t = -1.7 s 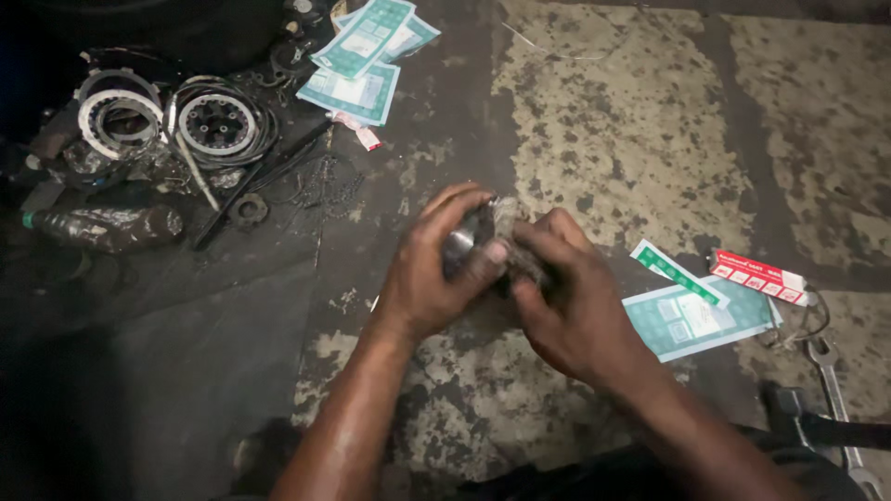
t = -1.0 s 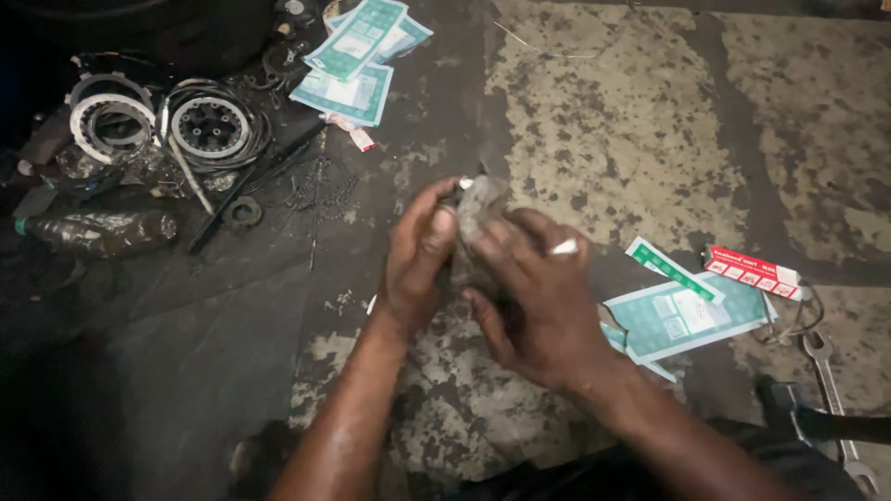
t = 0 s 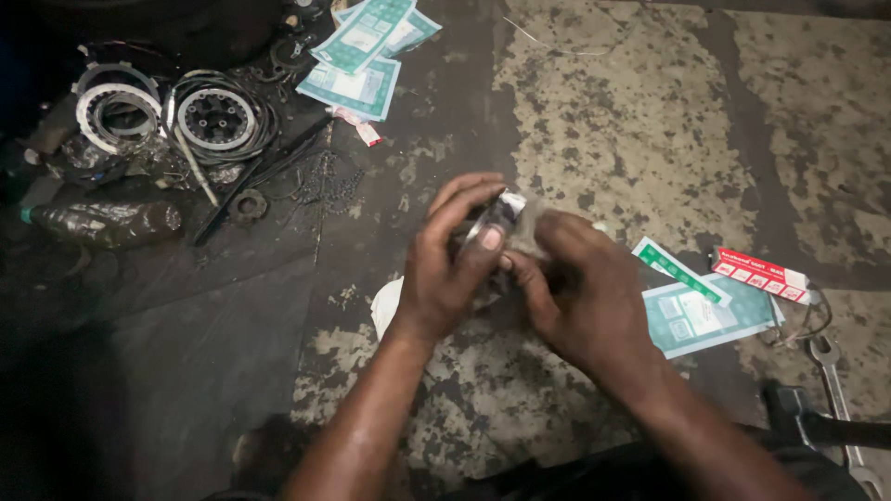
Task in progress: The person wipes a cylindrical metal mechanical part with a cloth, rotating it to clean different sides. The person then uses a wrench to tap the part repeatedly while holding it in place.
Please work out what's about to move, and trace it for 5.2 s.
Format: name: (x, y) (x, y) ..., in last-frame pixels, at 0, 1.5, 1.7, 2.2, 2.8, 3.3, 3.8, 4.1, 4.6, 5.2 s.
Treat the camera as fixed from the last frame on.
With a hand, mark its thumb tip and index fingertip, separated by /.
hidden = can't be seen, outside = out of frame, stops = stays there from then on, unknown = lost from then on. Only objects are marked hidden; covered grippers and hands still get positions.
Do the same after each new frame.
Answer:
black and silver metal housing: (490, 234) (455, 244) (436, 274) (520, 306) (446, 290) (493, 326) (494, 316) (455, 308) (490, 318) (474, 317)
dirty gray cloth: (521, 250) (524, 289) (549, 279) (571, 256) (498, 270) (534, 282) (526, 275) (528, 292) (537, 298) (535, 297)
left hand: (496, 233)/(497, 188) (372, 184)/(421, 186) (358, 202)/(411, 196) (522, 254)/(517, 255) (408, 199)/(441, 208) (475, 207)/(482, 243) (484, 226)/(491, 243) (419, 201)/(447, 221) (496, 230)/(481, 272) (434, 225)/(466, 232)
right hand: (514, 259)/(519, 226) (479, 313)/(500, 263) (628, 194)/(588, 187) (539, 250)/(534, 226) (525, 261)/(509, 222) (545, 248)/(557, 243) (515, 268)/(522, 239) (539, 309)/(505, 249) (513, 281)/(509, 265) (527, 285)/(542, 271)

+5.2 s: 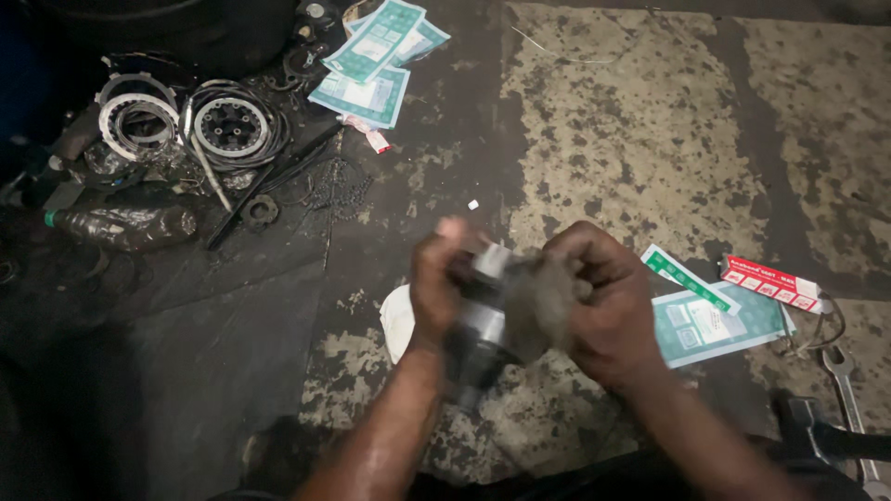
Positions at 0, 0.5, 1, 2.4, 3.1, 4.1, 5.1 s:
black and silver metal housing: (479, 323) (450, 311) (505, 312) (546, 322) (456, 306) (486, 279) (443, 265)
dirty gray cloth: (539, 303) (524, 302) (591, 241) (555, 252) (454, 248) (499, 223) (484, 219)
left hand: (440, 232)/(472, 239) (412, 212)/(442, 237) (450, 199)/(480, 255) (524, 241)/(533, 282) (397, 198)/(429, 220) (435, 202)/(444, 244) (396, 194)/(425, 224)
right hand: (530, 292)/(545, 278) (533, 316)/(513, 268) (648, 201)/(619, 190) (559, 223)/(530, 231) (425, 383)/(458, 253) (456, 352)/(507, 217) (472, 337)/(485, 237)

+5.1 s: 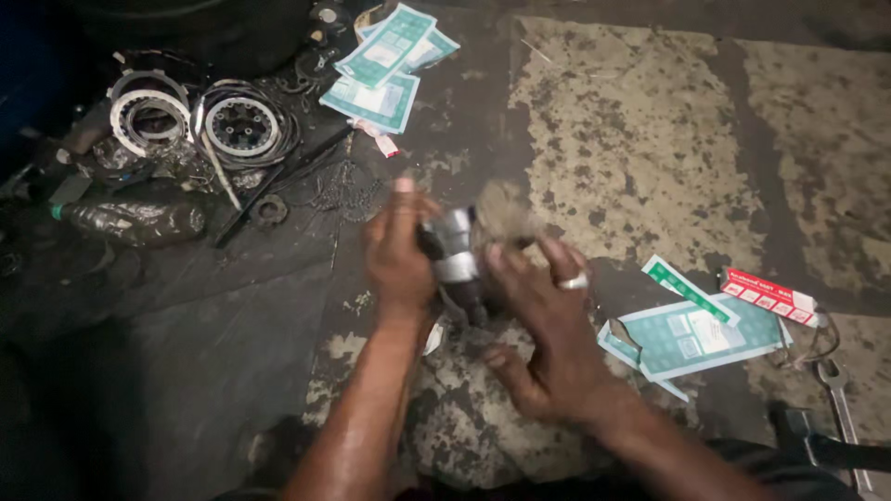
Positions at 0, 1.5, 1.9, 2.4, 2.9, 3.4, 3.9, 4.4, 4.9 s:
black and silver metal housing: (457, 267) (427, 265) (480, 275) (476, 273) (468, 283) (516, 272) (456, 242) (497, 264) (507, 275)
dirty gray cloth: (504, 223) (546, 266) (544, 262) (537, 263) (544, 297) (567, 245) (559, 259) (536, 284) (639, 227)
left hand: (413, 196)/(439, 226) (360, 181)/(394, 223) (393, 204)/(434, 243) (399, 201)/(433, 244) (395, 197)/(430, 235) (500, 221)/(487, 214) (394, 192)/(465, 184) (443, 201)/(483, 208) (483, 214)/(511, 222)
right hand: (489, 337)/(504, 240) (603, 250)/(596, 192) (504, 290)/(519, 208) (501, 283)/(537, 209) (563, 238)/(544, 208) (537, 241)/(562, 201) (582, 228)/(569, 207) (552, 271)/(538, 217) (577, 222)/(555, 203)

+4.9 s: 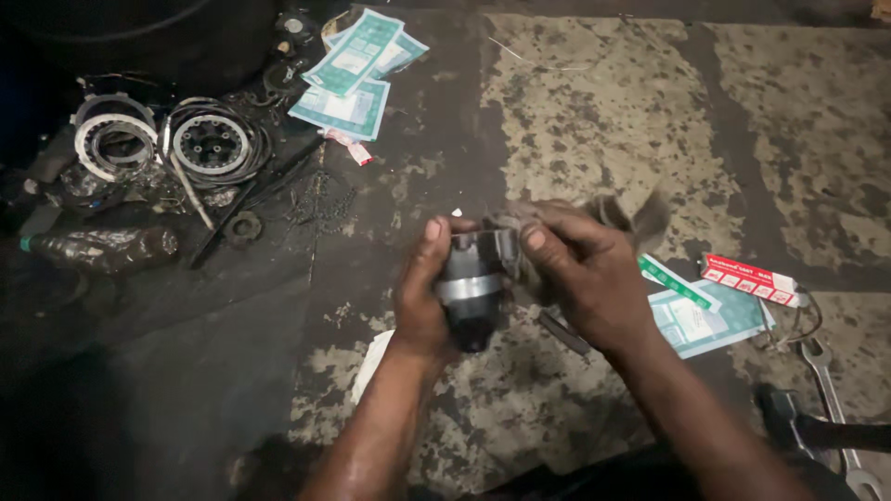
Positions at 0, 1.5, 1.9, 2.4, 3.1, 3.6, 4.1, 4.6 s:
black and silver metal housing: (472, 287) (488, 280) (467, 248) (429, 247) (455, 301) (478, 305) (470, 299) (441, 280)
dirty gray cloth: (599, 230) (558, 320) (506, 313) (487, 238) (530, 224) (502, 230) (512, 242) (521, 250)
left hand: (440, 228)/(474, 231) (513, 334)/(456, 172) (401, 230)/(432, 204) (354, 204)/(389, 193) (445, 256)/(464, 219) (478, 267)/(488, 201) (483, 261)/(477, 184) (424, 219)/(427, 189)
right hand: (536, 228)/(516, 209) (539, 231)/(496, 240) (529, 236)/(511, 231) (502, 261)/(496, 221) (574, 222)/(567, 180) (563, 210)/(562, 212) (537, 228)/(532, 217) (589, 181)/(560, 203)

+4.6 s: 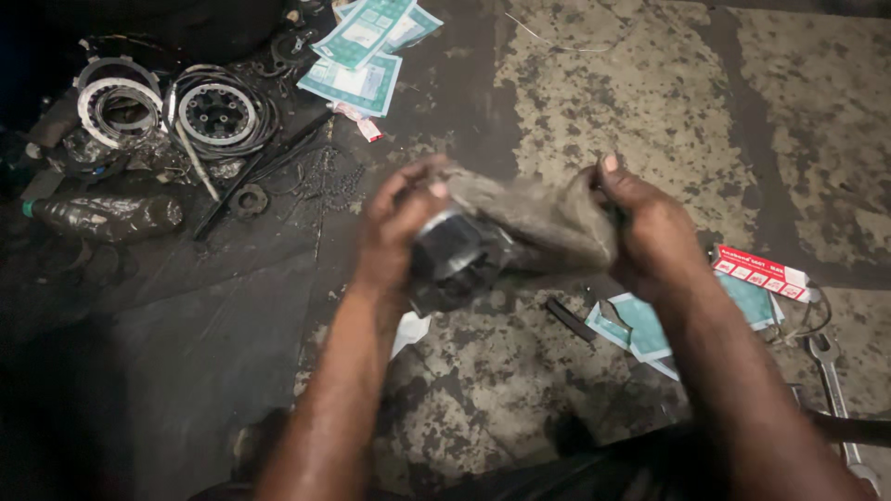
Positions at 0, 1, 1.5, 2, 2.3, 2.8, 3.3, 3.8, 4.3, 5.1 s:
black and silver metal housing: (452, 253) (486, 247) (480, 236) (486, 251) (477, 238) (478, 247) (481, 231) (438, 236) (490, 278) (509, 300)
dirty gray cloth: (536, 225) (469, 216) (463, 206) (472, 349) (479, 365) (468, 363) (469, 214) (583, 243) (563, 250) (553, 238)
left hand: (438, 189)/(441, 159) (510, 215)/(469, 185) (499, 204)/(456, 172) (509, 242)/(473, 185) (493, 225)/(457, 172) (508, 245)/(468, 177) (519, 222)/(461, 172) (354, 167)/(417, 160) (421, 175)/(503, 190) (477, 205)/(519, 173)
right hand: (612, 156)/(579, 179) (490, 328)/(493, 311) (482, 307)/(496, 285) (509, 342)/(503, 319) (493, 341)/(481, 303) (498, 336)/(490, 317) (488, 310)/(480, 291) (637, 232)/(571, 193) (577, 219)/(548, 223) (559, 199)/(552, 196)

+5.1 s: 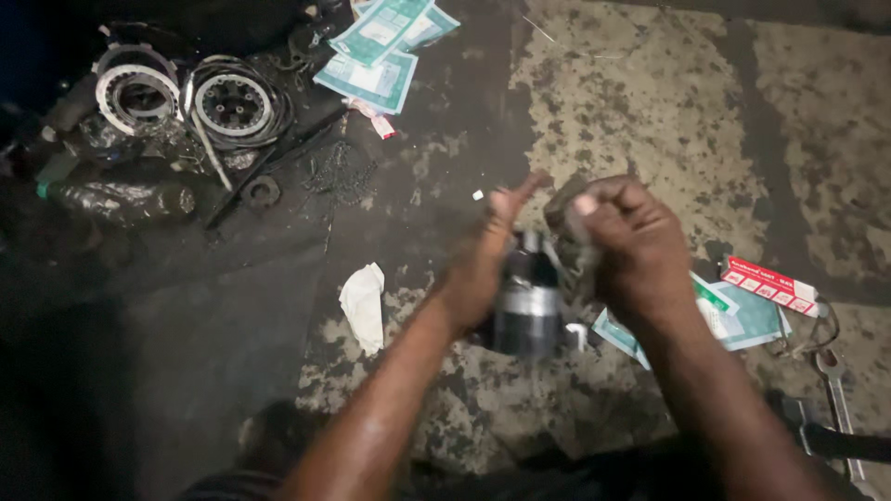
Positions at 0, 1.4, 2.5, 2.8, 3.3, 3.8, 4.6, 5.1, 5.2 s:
black and silver metal housing: (528, 299) (536, 311) (513, 200) (476, 208) (492, 220) (481, 217) (513, 243) (490, 228) (486, 231)
dirty gray cloth: (574, 239) (546, 236) (538, 263) (506, 277) (520, 282) (506, 285) (528, 289) (526, 281) (509, 288)
left hand: (502, 202)/(541, 174) (503, 205)/(533, 178) (434, 239)/(424, 154) (433, 194)/(437, 163) (475, 215)/(434, 183) (450, 203)/(427, 174) (508, 212)/(478, 182) (467, 200)/(450, 170) (460, 210)/(436, 171)
right hand: (582, 201)/(575, 197) (556, 232)/(538, 222) (581, 216)/(574, 213) (532, 256)/(528, 256) (538, 237)/(541, 247) (526, 244)/(522, 246) (541, 266)/(537, 267) (527, 258)/(517, 250) (517, 274)/(504, 249)

